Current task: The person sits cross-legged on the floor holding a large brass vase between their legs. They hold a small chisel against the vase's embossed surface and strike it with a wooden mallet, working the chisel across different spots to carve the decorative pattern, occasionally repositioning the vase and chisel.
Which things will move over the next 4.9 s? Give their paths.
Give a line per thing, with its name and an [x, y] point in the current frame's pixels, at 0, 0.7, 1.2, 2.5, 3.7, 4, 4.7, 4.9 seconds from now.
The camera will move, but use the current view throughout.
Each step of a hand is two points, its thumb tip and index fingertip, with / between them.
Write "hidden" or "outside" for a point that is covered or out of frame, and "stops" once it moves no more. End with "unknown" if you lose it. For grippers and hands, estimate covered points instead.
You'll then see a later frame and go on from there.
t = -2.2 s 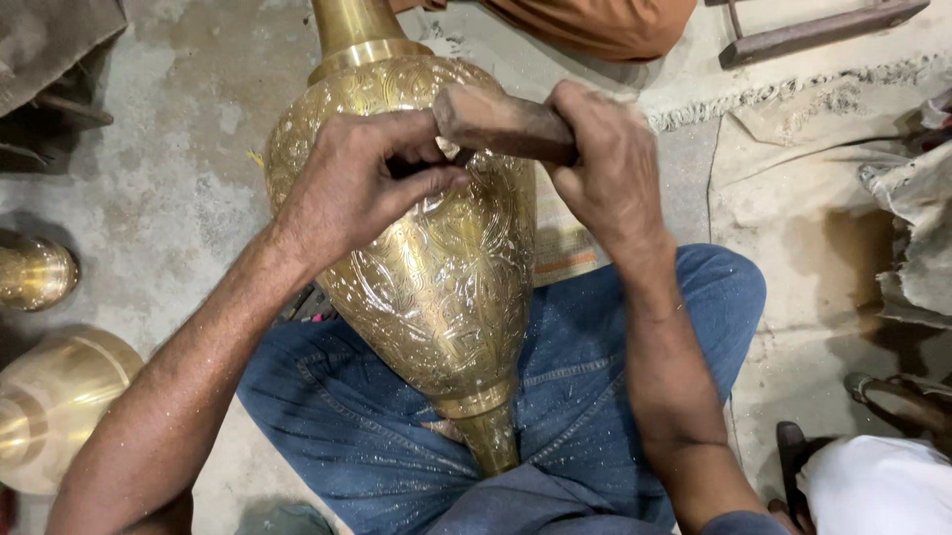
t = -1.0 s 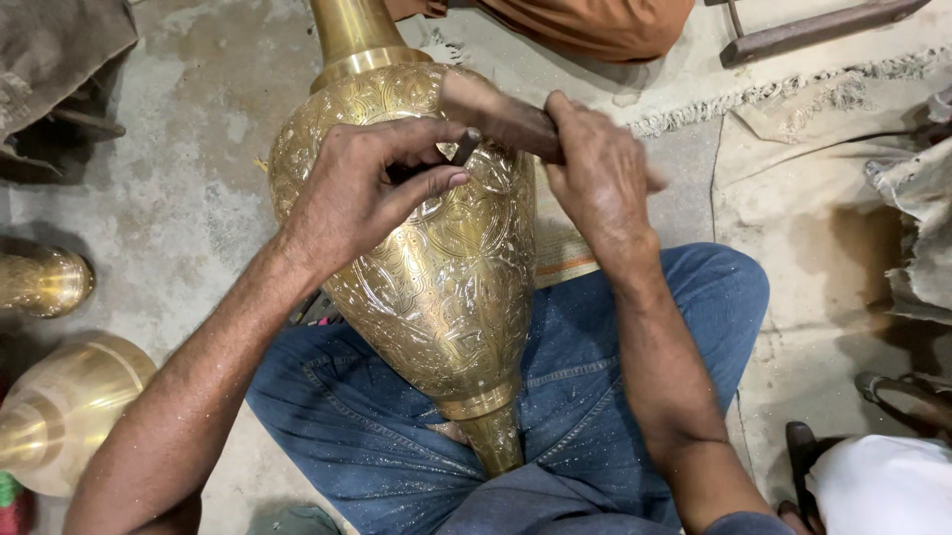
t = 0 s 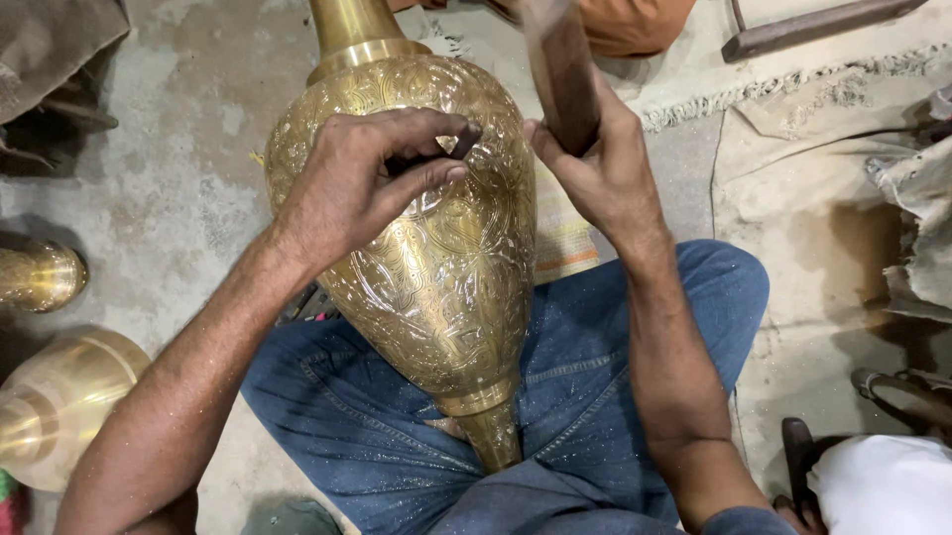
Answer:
large engraved brass vase: [419, 238] [419, 238] [419, 238] [419, 238] [391, 222] [412, 236] stops
wooden mallet: [565, 82] [526, 122] [530, 101] [528, 122] [515, 86] [523, 21] [488, 62] [494, 57]
small metal chisel: [463, 144] [458, 148] [463, 135] [462, 145] [183, 209] [257, 161] [397, 118] [406, 129]
left hand: [456, 176]/[461, 139] [450, 180]/[454, 140] [458, 172]/[458, 133] [458, 173]/[462, 136] [180, 185]/[151, 173] [285, 159]/[258, 136] [402, 155]/[394, 116] [406, 162]/[402, 119]
right hand: [539, 127]/[546, 99] [540, 125]/[560, 107] [540, 125]/[548, 89] [545, 127]/[562, 100] [466, 65]/[489, 109] [488, 57]/[514, 49] [515, 93]/[501, 22] [524, 85]/[525, 32]

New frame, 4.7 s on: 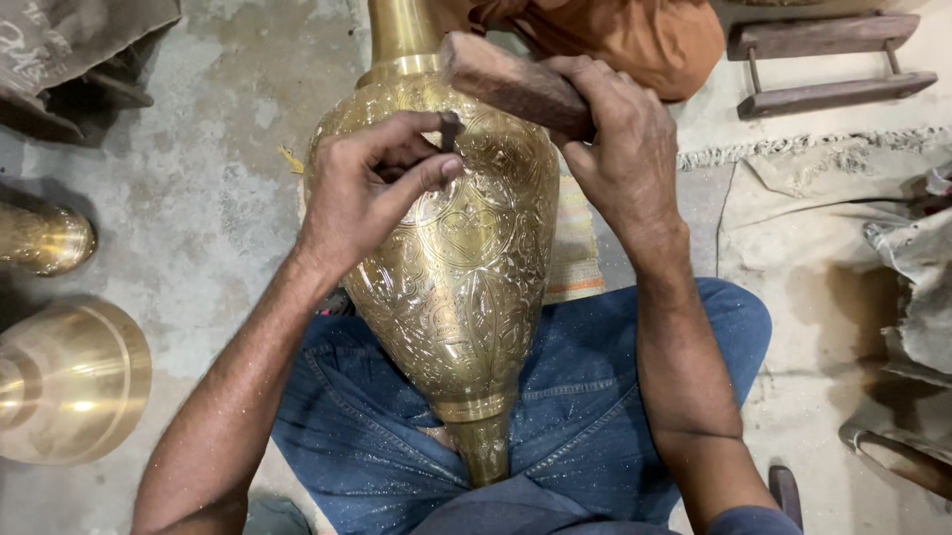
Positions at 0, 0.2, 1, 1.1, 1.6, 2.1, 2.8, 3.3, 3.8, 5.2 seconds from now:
wooden mallet: [538, 95] [545, 92] [593, 69] [535, 122] [569, 72] [542, 97] [558, 79] [539, 120] [546, 122] [532, 122]
small metal chisel: [449, 134] [457, 145] [460, 142] [458, 151] [465, 149] [464, 143] [461, 141] [459, 146] [469, 143] [461, 148]
left hand: [449, 168]/[446, 132] [452, 175]/[454, 136] [457, 179]/[463, 135] [455, 179]/[461, 136] [455, 172]/[460, 138] [458, 178]/[457, 144] [452, 177]/[454, 143] [453, 177]/[454, 147] [463, 177]/[469, 139] [457, 175]/[459, 137]
right hand: [558, 125]/[557, 62] [568, 120]/[577, 73] [552, 127]/[563, 96] [559, 126]/[569, 95] [554, 108]/[574, 72] [552, 122]/[571, 91] [566, 122]/[576, 107] [563, 128]/[575, 109] [573, 127]/[571, 98] [568, 130]/[573, 98]

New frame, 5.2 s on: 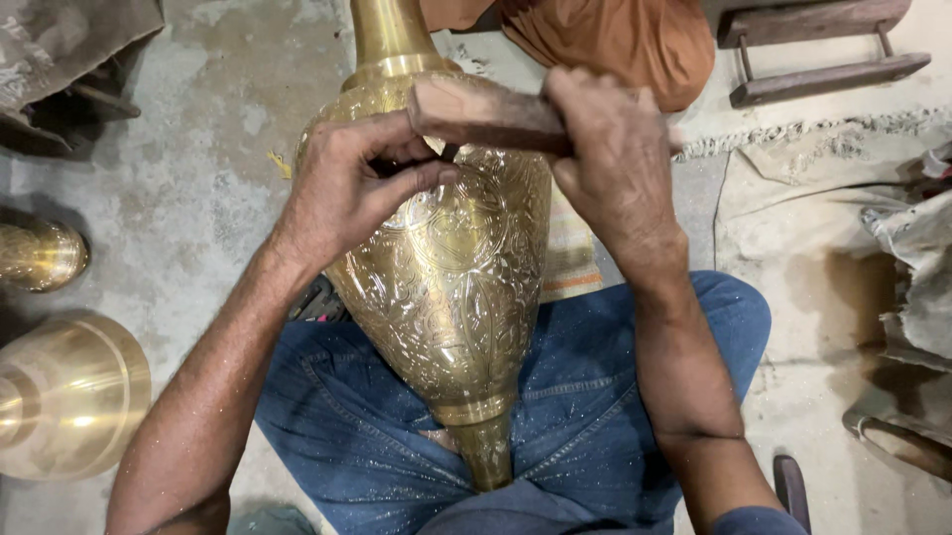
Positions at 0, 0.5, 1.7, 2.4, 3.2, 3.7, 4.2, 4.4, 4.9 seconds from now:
wooden mallet: [521, 122] [529, 102] [568, 70] [541, 86] [548, 79] [527, 119] [539, 118] [610, 66] [549, 108]

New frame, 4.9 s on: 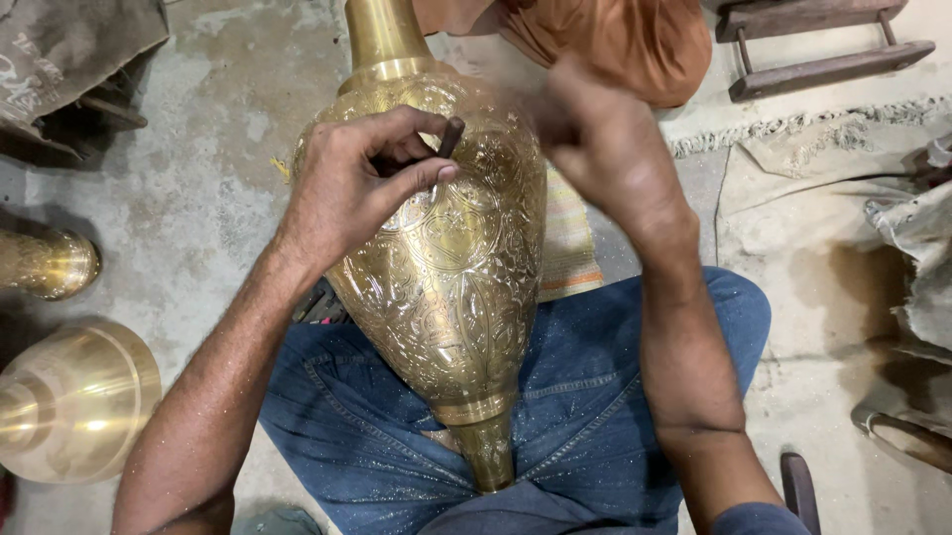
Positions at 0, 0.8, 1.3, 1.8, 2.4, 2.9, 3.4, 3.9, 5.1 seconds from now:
wooden mallet: [538, 107] [522, 113] [548, 73] [516, 121] [525, 90] [526, 122] [553, 71] [519, 114] [533, 75]

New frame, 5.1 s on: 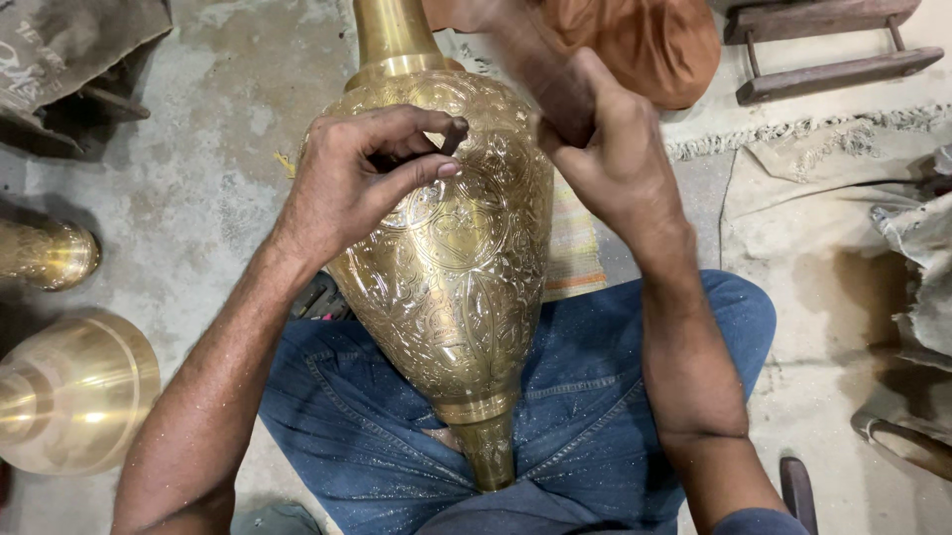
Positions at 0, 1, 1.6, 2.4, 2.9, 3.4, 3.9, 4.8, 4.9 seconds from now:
large engraved brass vase: [437, 247] [437, 247] [437, 247] [437, 247] [437, 247] [437, 247] [437, 247] [412, 240] [413, 239]
wooden mallet: [547, 74] [603, 63] [537, 116] [560, 76] [536, 121] [533, 104] [543, 66] [546, 126] [550, 121]
small metal chisel: [454, 137] [462, 132] [458, 137] [457, 131] [452, 139] [450, 131] [352, 88] [273, 215] [262, 209]
left hand: [448, 170]/[451, 130] [454, 168]/[455, 127] [454, 170]/[457, 127] [451, 165]/[445, 134] [449, 164]/[450, 127] [442, 166]/[439, 133] [357, 111]/[348, 81] [280, 199]/[286, 193] [267, 190]/[261, 181]
right hand: [556, 136]/[568, 97] [553, 104]/[571, 78] [564, 127]/[576, 101] [549, 128]/[565, 89] [565, 133]/[571, 98] [557, 115]/[573, 106] [562, 109]/[579, 90] [504, 92]/[509, 109] [511, 93]/[513, 104]

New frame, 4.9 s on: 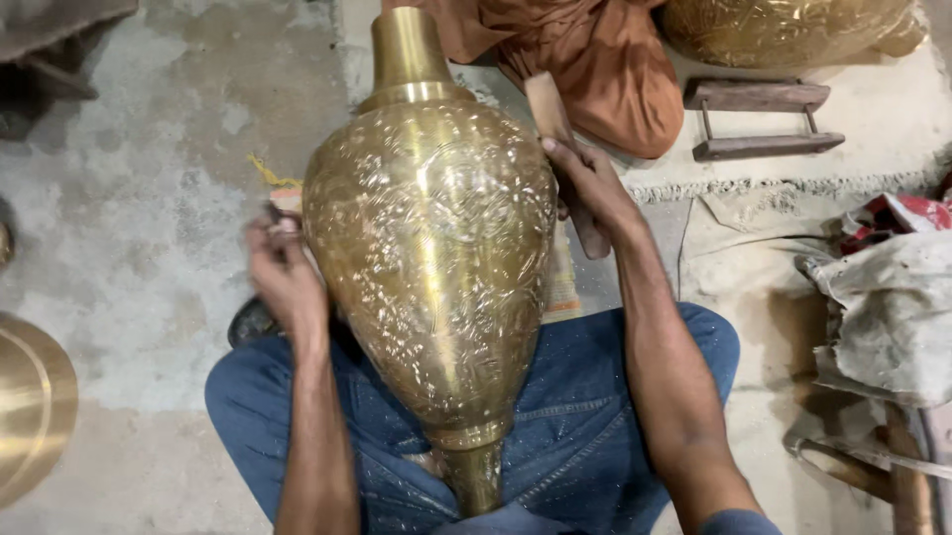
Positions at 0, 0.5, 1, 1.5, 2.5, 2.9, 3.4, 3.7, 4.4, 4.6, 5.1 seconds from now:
large engraved brass vase: [434, 260] [456, 270] stops
wooden mallet: [567, 163] [551, 125] [561, 142] [581, 115] [575, 122] [561, 151] [557, 158] [555, 157] [557, 149] [556, 150] [587, 118]
small metal chisel: [275, 217] [490, 154] [493, 160] [498, 163] [498, 159] [494, 164] [503, 161] [496, 176] [499, 168] [499, 167] [504, 162]
left hand: [285, 199]/[276, 189] [479, 177]/[488, 145] [484, 187]/[496, 151] [490, 190]/[503, 149] [493, 187]/[504, 150] [491, 189]/[502, 152] [497, 190]/[507, 152] [499, 193]/[518, 154] [497, 189]/[494, 163] [499, 190]/[503, 161] [500, 188]/[509, 153]
right hand: [538, 135]/[530, 143] [561, 164]/[573, 114] [577, 165]/[593, 126] [581, 142]/[599, 136] [579, 150]/[599, 135] [572, 151]/[594, 147] [572, 159]/[581, 137] [577, 138]/[597, 130] [568, 148]/[589, 143] [574, 146]/[588, 139] [577, 160]/[595, 134]

